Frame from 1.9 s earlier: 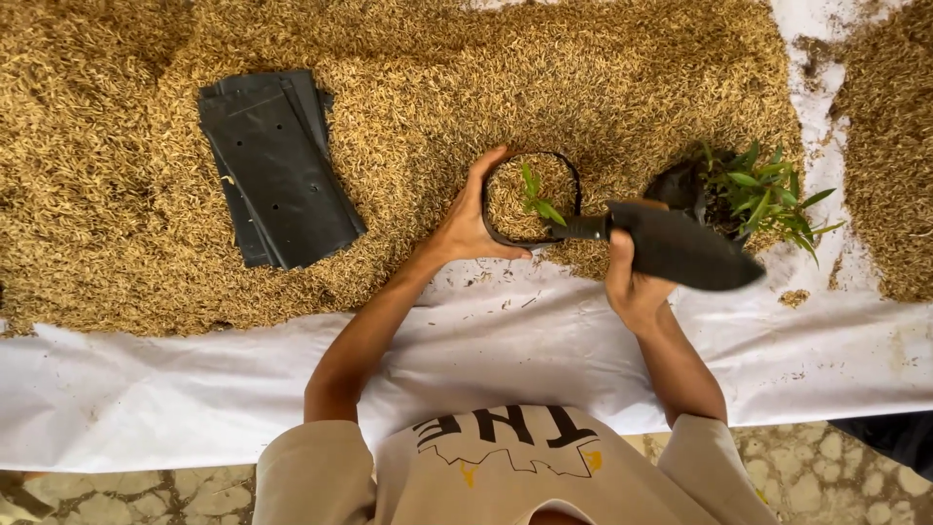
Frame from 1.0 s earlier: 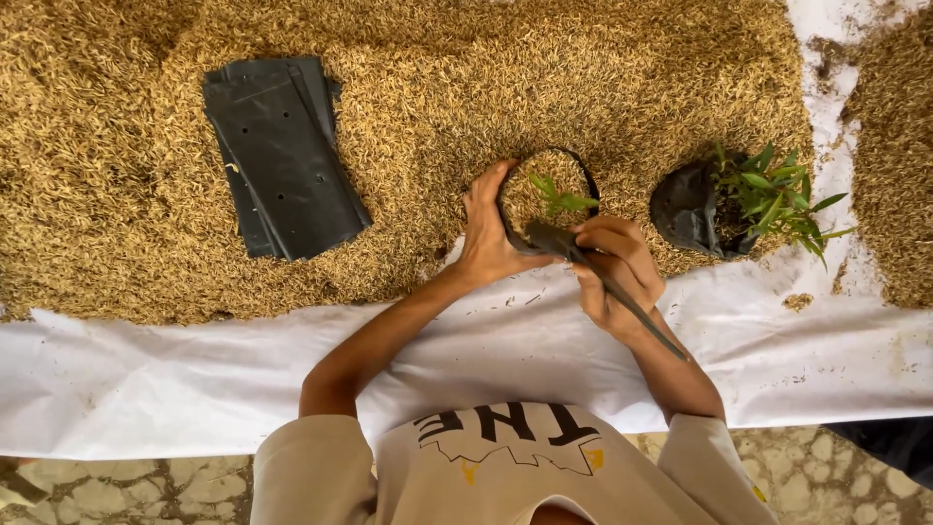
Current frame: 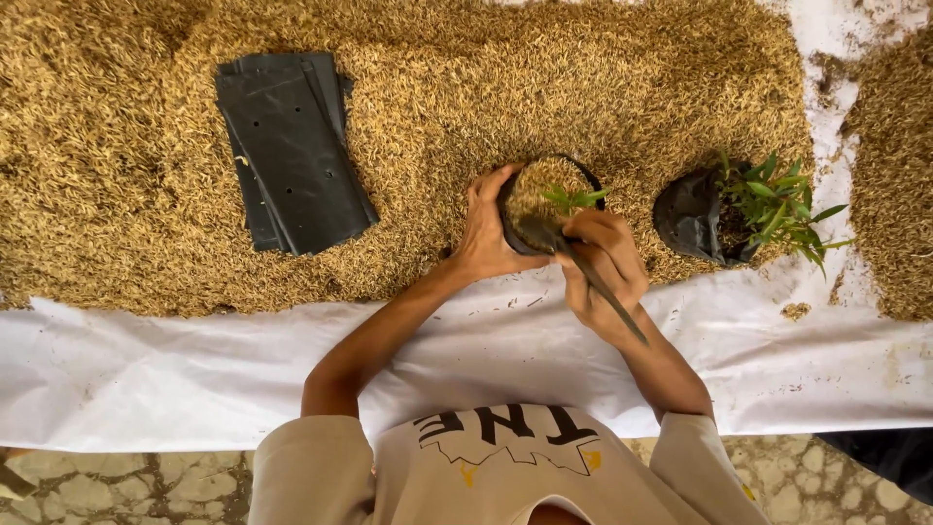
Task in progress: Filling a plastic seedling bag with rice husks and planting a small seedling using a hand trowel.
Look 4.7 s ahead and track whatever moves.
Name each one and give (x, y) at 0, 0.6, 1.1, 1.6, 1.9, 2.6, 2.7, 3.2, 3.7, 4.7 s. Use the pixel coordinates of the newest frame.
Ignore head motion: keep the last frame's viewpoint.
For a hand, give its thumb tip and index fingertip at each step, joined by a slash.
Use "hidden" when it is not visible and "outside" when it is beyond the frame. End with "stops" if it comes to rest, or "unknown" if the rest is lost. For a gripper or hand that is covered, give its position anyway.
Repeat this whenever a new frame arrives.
black hand trowel: (579, 265) (564, 215) (575, 171) (640, 130) (661, 125) (673, 140) (682, 157) (674, 196) (685, 247) (697, 153)
left hand: (558, 252)/(515, 164) (557, 255)/(512, 158) (550, 257)/(516, 166) (535, 254)/(532, 149) (539, 153)/(588, 141) (549, 159)/(588, 157) (554, 172)/(585, 155) (541, 189)/(574, 155) (543, 201)/(573, 165) (519, 140)/(558, 146)
right hand: (556, 245)/(560, 244) (546, 206)/(548, 215) (543, 171)/(542, 166) (598, 134)/(599, 135) (631, 127)/(621, 137) (634, 148)/(623, 139) (653, 163)/(645, 145) (633, 194)/(635, 176) (633, 229)/(633, 214) (654, 159)/(638, 146)

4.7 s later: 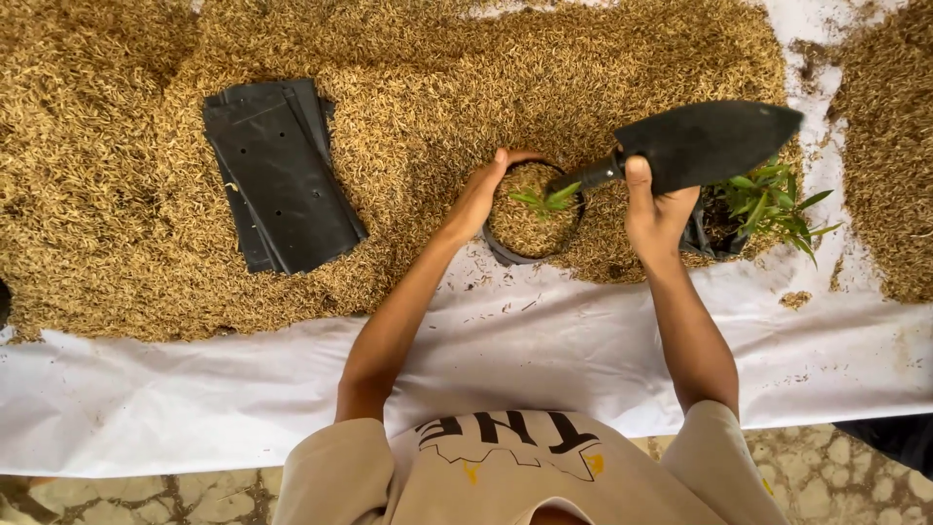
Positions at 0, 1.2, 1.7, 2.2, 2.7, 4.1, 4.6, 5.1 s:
black hand trowel: (678, 152) (587, 215) (557, 185) (591, 234) (672, 203) (632, 181) (647, 137) (628, 206)
left hand: (505, 151)/(546, 153) (530, 247)/(510, 156) (532, 255)/(509, 155) (535, 250)/(509, 152) (546, 208)/(546, 176) (520, 194)/(523, 185) (516, 190)/(522, 178) (506, 184)/(516, 170)
right hand: (637, 160)/(620, 149) (556, 210)/(552, 214) (535, 185)/(529, 172) (563, 225)/(561, 224) (627, 195)/(635, 183) (590, 179)/(591, 163) (634, 156)/(632, 151) (634, 231)/(653, 219)

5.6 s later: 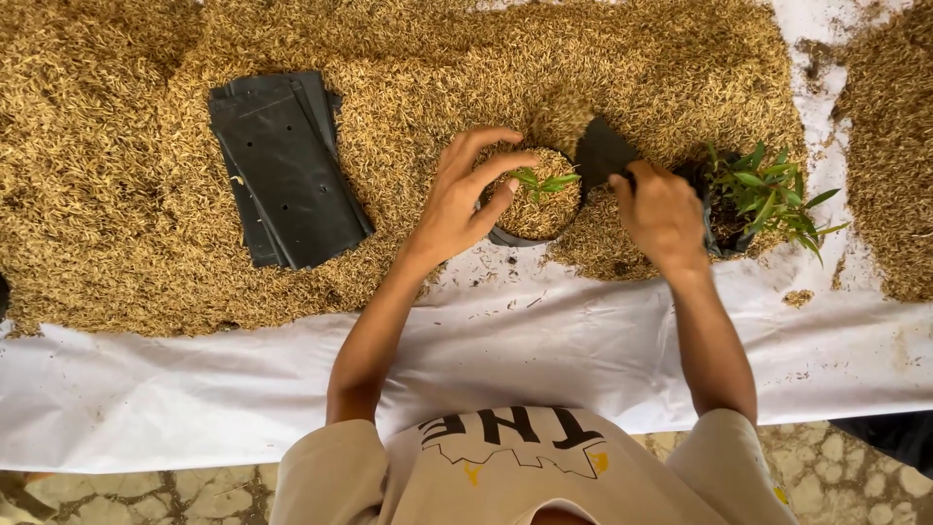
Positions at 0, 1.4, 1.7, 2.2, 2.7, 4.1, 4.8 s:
black hand trowel: (614, 160) (594, 151) (640, 170) (643, 230) (657, 196) (606, 239) (634, 202)
left hand: (512, 181)/(537, 160) (511, 182)/(536, 169) (511, 183)/(534, 173) (527, 199)/(531, 137) (540, 219)/(518, 134) (475, 171)/(529, 135) (491, 223)/(498, 136)
right hand: (620, 180)/(632, 175) (597, 176)/(611, 173) (666, 192)/(676, 183) (692, 236)/(687, 227) (699, 214)/(699, 191) (644, 253)/(646, 236) (674, 224)/(670, 206)

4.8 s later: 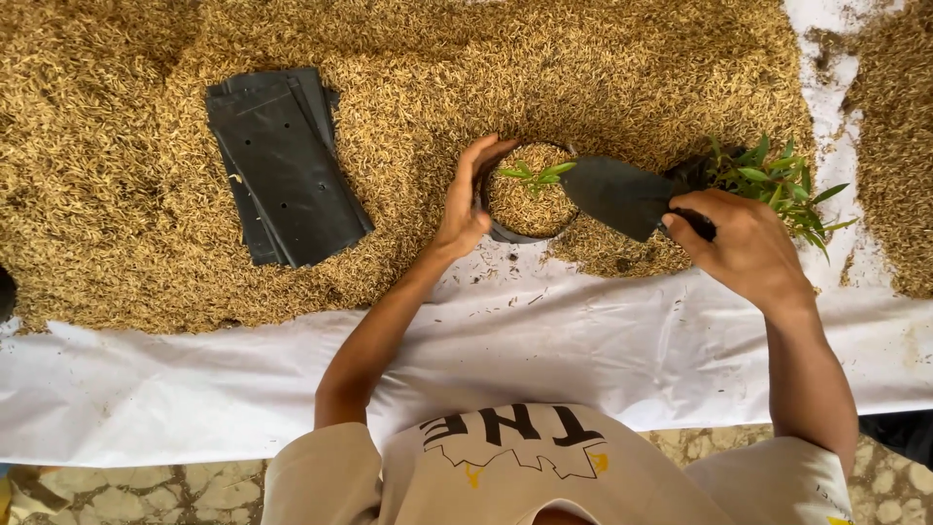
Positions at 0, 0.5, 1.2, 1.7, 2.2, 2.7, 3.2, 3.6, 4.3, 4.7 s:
black hand trowel: (636, 201) (625, 174) (582, 139) (563, 140) (629, 188) (601, 229) (561, 240) (550, 238) (589, 252) (661, 223)
left hand: (490, 223)/(498, 135) (522, 248)/(519, 139) (516, 251)/(515, 135) (518, 250)/(512, 135) (522, 248)/(515, 138) (526, 250)/(517, 139) (524, 249)/(517, 141) (527, 245)/(514, 143) (524, 244)/(516, 143) (520, 251)/(519, 139)
right hand: (677, 223)/(673, 205) (668, 189)/(661, 170) (622, 133)/(611, 122) (602, 134)/(594, 124) (668, 191)/(664, 176) (646, 228)/(641, 217) (591, 258)/(596, 241) (572, 260)/(586, 243) (616, 274)/(630, 256) (691, 248)/(706, 241)

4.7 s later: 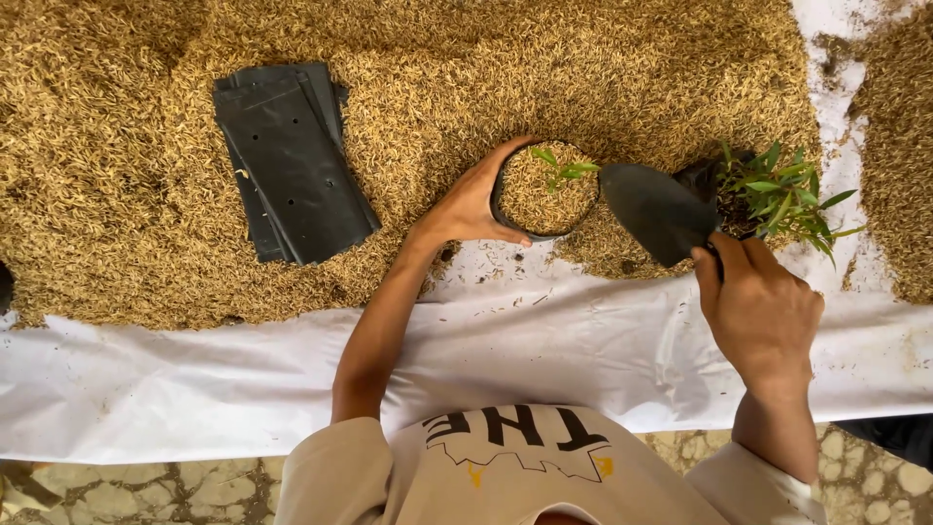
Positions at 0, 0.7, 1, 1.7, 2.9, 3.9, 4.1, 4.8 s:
black hand trowel: (672, 223) (623, 169) (659, 210) (616, 263) (594, 252) (645, 187) (647, 175) outside
left hand: (526, 248)/(528, 135) (525, 243)/(529, 138) (523, 247)/(528, 134) (526, 198)/(535, 139) (506, 184)/(539, 150) (513, 213)/(527, 138) (527, 250)/(521, 121) (532, 239)/(507, 125)
right hand: (702, 249)/(716, 242) (634, 193)/(647, 188) (701, 238)/(707, 228) (651, 276)/(663, 257) (620, 285)/(631, 265) (660, 224)/(667, 211) (662, 226)/(674, 198) outside

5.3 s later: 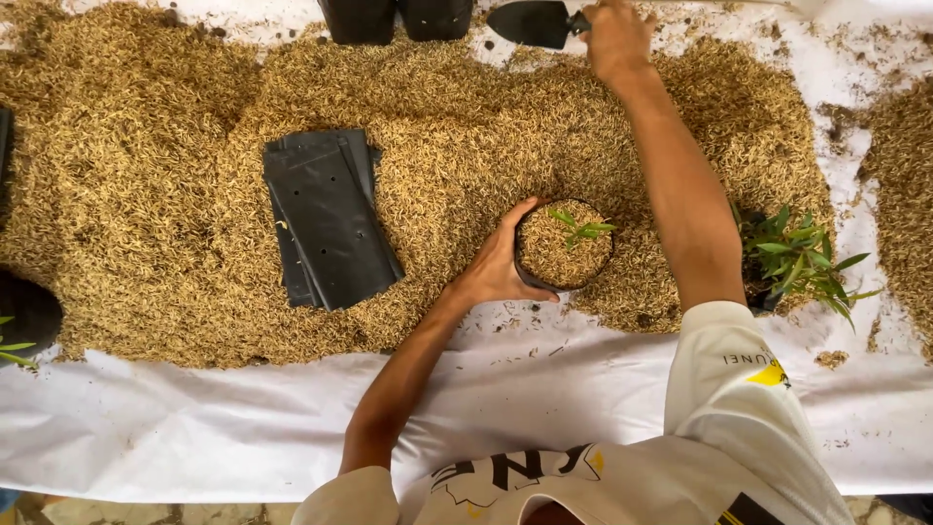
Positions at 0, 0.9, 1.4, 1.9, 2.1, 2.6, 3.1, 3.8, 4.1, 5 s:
black hand trowel: (545, 23) (556, 60) (638, 80) (538, 52) (545, 35) (538, 77) (636, 191) (629, 203) (629, 203) hidden
black bag of rice husks with one small seedling: (563, 245) (565, 246) (561, 244) (562, 245) (565, 243) (564, 245) (561, 245) (564, 249) (563, 253) outside
left hand: (553, 300)/(535, 199) (557, 301)/(536, 201) (557, 297)/(532, 200) (555, 299)/(534, 201) (557, 297)/(535, 201) (559, 297)/(536, 201) (556, 293)/(535, 201) (552, 299)/(538, 199) (551, 306)/(539, 198) (538, 256)/(481, 174)
right hand: (585, 36)/(578, 15) (598, 72)/(586, 62) (691, 86)/(675, 68) (583, 56)/(573, 42) (588, 66)/(575, 51) (575, 87)/(561, 81) (662, 244)/(672, 209) (556, 303)/(605, 206) (552, 310)/(600, 208) outside

